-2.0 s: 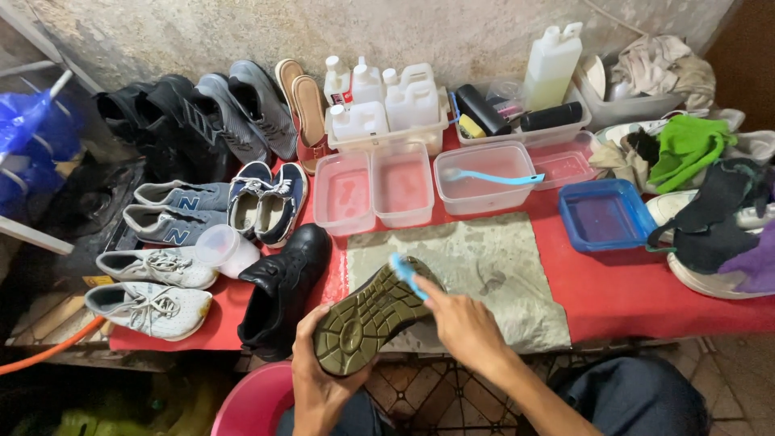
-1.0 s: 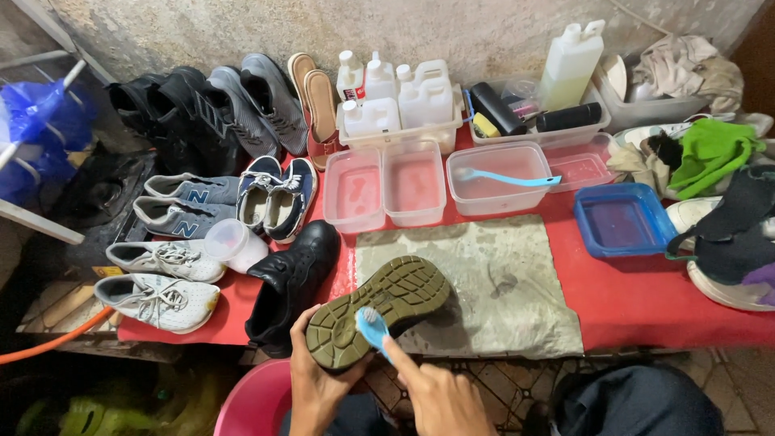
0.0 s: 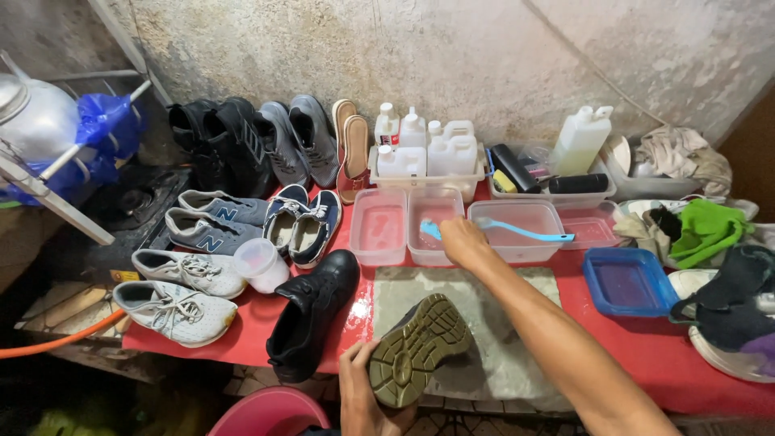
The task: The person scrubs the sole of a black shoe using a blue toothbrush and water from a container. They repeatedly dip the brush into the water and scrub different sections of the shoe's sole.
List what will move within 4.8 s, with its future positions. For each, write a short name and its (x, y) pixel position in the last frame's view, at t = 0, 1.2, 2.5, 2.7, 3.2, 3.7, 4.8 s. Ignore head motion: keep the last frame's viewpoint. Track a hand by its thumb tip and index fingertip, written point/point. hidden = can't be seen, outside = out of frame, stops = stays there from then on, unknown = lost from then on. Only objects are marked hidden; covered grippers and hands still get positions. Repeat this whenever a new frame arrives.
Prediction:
black shoe with olive sole: (419, 348) (415, 325) (431, 324) (431, 321) (419, 326) (412, 339) (408, 347)
blue toothbrush: (437, 233) (440, 306) (418, 323) (406, 323) (441, 344) (452, 342) (431, 356)
left hand: (420, 394)/(376, 341) (421, 356)/(378, 300) (422, 360)/(392, 297) (423, 358)/(390, 294) (421, 360)/(377, 302) (407, 380)/(360, 324) (402, 391)/(354, 337)
right hand: (464, 241)/(453, 247) (463, 346)/(451, 319) (449, 370)/(427, 332) (440, 369)/(420, 331) (461, 388)/(446, 351) (471, 384)/(459, 353) (468, 407)/(440, 365)

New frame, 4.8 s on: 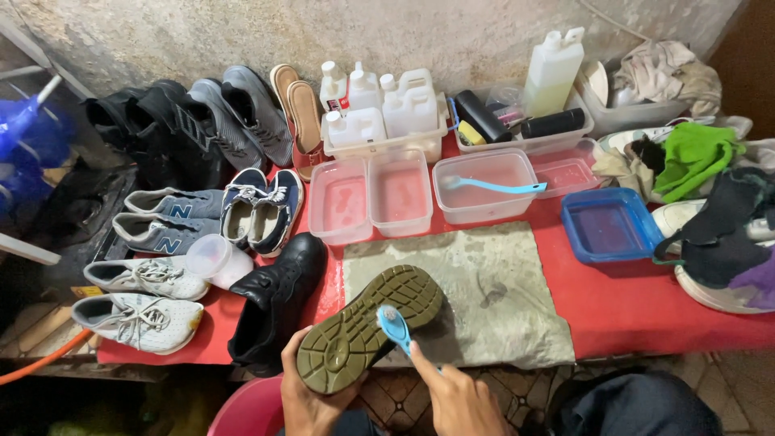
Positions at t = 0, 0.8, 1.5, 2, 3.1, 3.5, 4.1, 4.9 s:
black shoe with olive sole: (369, 328) (366, 325) (364, 325) (364, 325) (369, 330) (368, 325) (367, 308) (363, 296)
blue toothbrush: (398, 332) (414, 328) (374, 289) (395, 293) (426, 277) (406, 204) (389, 181) (418, 305)
left hand: (366, 375)/(309, 327) (360, 372)/(302, 331) (364, 373)/(307, 331) (361, 377)/(307, 330) (364, 378)/(318, 334) (369, 372)/(319, 327) (385, 355)/(312, 300) (366, 330)/(318, 280)
right hand: (440, 378)/(409, 339) (451, 371)/(425, 335) (425, 328)/(392, 296) (450, 332)/(414, 302) (447, 310)/(437, 287) (427, 217)/(436, 218) (399, 186)/(406, 177) (446, 341)/(426, 317)

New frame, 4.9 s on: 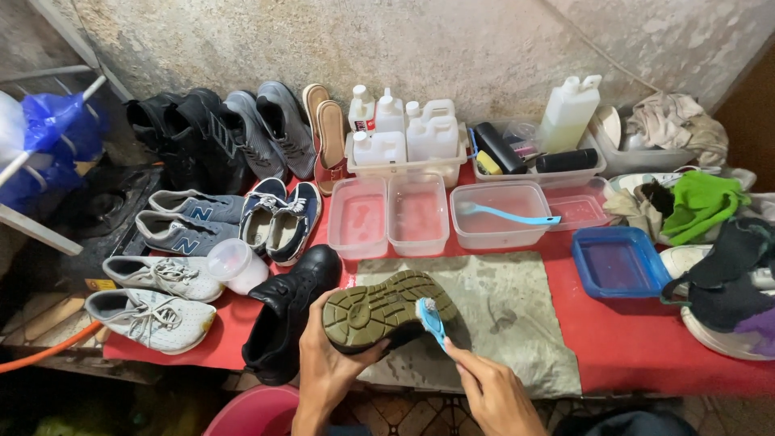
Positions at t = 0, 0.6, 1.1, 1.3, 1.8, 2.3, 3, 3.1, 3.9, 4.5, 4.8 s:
black shoe with olive sole: (385, 310) (394, 313) (390, 314) (390, 314) (395, 314) (396, 314) (394, 316) (394, 317) (391, 330) (382, 331) (381, 330)
blue toothbrush: (434, 325) (413, 294) (413, 295) (438, 320) (436, 314) (405, 300) (413, 299) (406, 304) (444, 292) (469, 331) (455, 298)
left hand: (386, 344)/(343, 290) (395, 347)/(353, 290) (388, 347)/(347, 292) (387, 351)/(346, 293) (392, 351)/(351, 295) (393, 351)/(352, 293) (391, 356)/(351, 298) (391, 354)/(351, 296) (383, 377)/(347, 320) (372, 381)/(329, 324) (371, 378)/(326, 321)
right hand: (459, 362)/(440, 337) (442, 336)/(424, 313) (443, 334)/(425, 310) (466, 357)/(445, 331) (459, 348)/(443, 324) (432, 345)/(414, 310) (432, 343)/(420, 309) (428, 343)/(416, 307) (455, 321)/(447, 299) (486, 350)/(472, 331) (472, 316)/(459, 301)

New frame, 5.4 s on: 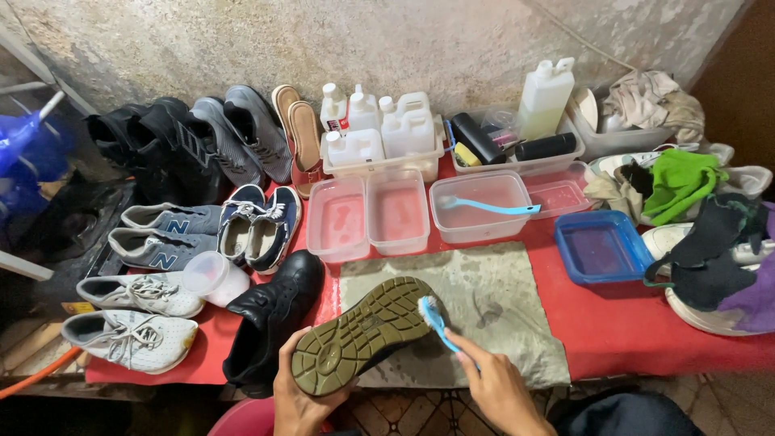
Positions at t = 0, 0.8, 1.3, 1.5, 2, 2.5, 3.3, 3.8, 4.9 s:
black shoe with olive sole: (364, 334) (370, 334) (367, 334) (373, 337) (371, 333) (359, 320) (365, 308) (371, 314) (368, 323)
blue toothbrush: (438, 326) (384, 302) (437, 300) (405, 228) (395, 189) (388, 271) (389, 323) (380, 296) (375, 320)
left hand: (355, 382)/(309, 329) (364, 382)/(318, 329) (366, 380)/(315, 329) (373, 386)/(323, 335) (382, 382)/(313, 324) (369, 350)/(316, 303) (363, 337)/(317, 294) (371, 345)/(324, 298) (371, 358)/(320, 312)
right hand: (461, 354)/(445, 331) (422, 344)/(397, 311) (457, 330)/(445, 309) (430, 249)/(425, 244) (421, 200)/(414, 202) (410, 287)/(397, 269) (418, 363)/(399, 331) (407, 336)/(388, 306) (406, 353)/(386, 325)

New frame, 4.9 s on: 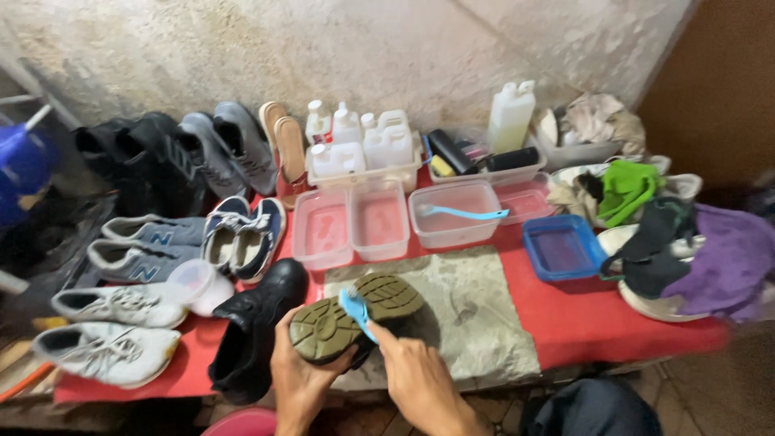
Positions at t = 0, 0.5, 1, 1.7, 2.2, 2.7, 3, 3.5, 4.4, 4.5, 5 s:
black shoe with olive sole: (352, 317) (354, 320) (355, 325) (361, 331) (359, 332) (369, 317) (369, 313) (355, 332) (346, 303) (353, 300) (364, 296)
blue toothbrush: (360, 315) (410, 299) (405, 326) (406, 296) (390, 299) (348, 333) (352, 325) (385, 218) (377, 277) (397, 281) (415, 283)
left hand: (355, 350)/(306, 309) (362, 358)/(312, 310) (352, 367)/(307, 321) (355, 378)/(320, 322) (354, 377)/(320, 323) (368, 354)/(328, 298) (372, 351)/(327, 298) (355, 378)/(302, 339) (356, 323)/(303, 283) (357, 322)/(310, 280) (365, 318)/(326, 272)
right hand: (389, 343)/(370, 319) (422, 335)/(411, 313) (430, 355)/(416, 335) (421, 322)/(411, 308) (408, 331)/(395, 314) (384, 370)/(364, 341) (390, 360)/(370, 332) (410, 224)/(403, 228) (400, 297)/(389, 277) (419, 308)/(407, 289) (431, 310)/(421, 294)

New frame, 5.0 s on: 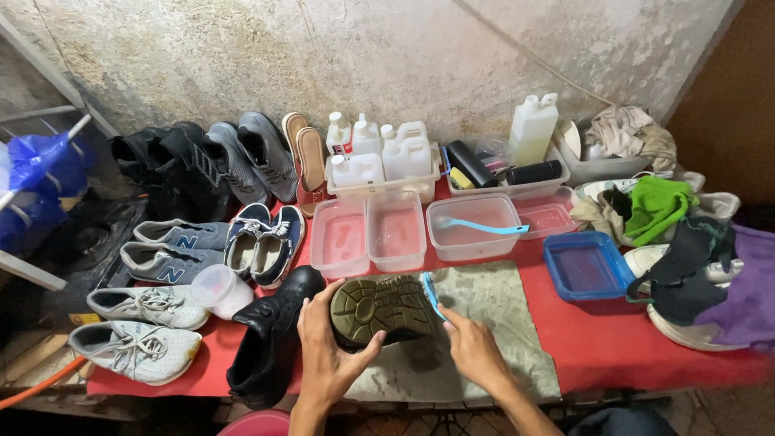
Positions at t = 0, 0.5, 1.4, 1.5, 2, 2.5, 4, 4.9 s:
black shoe with olive sole: (381, 311) (388, 299) (384, 297) (378, 303) (377, 310) (377, 322) (362, 348) (364, 349)
blue toothbrush: (432, 298) (368, 298) (405, 309) (422, 315) (370, 335) (375, 335) (428, 301) (440, 318)
left hand: (381, 334)/(344, 285) (386, 325)/(351, 267) (386, 325)/(348, 267) (378, 332)/(340, 275) (375, 350)/(329, 295) (374, 361)/(330, 308) (351, 390)/(299, 351) (355, 395)/(302, 352)
right hand: (448, 326)/(438, 309) (407, 350)/(384, 311) (446, 360)/(417, 322) (449, 359)/(431, 328) (409, 397)/(383, 351) (425, 390)/(387, 342) (448, 331)/(438, 310) (464, 344)/(446, 325)

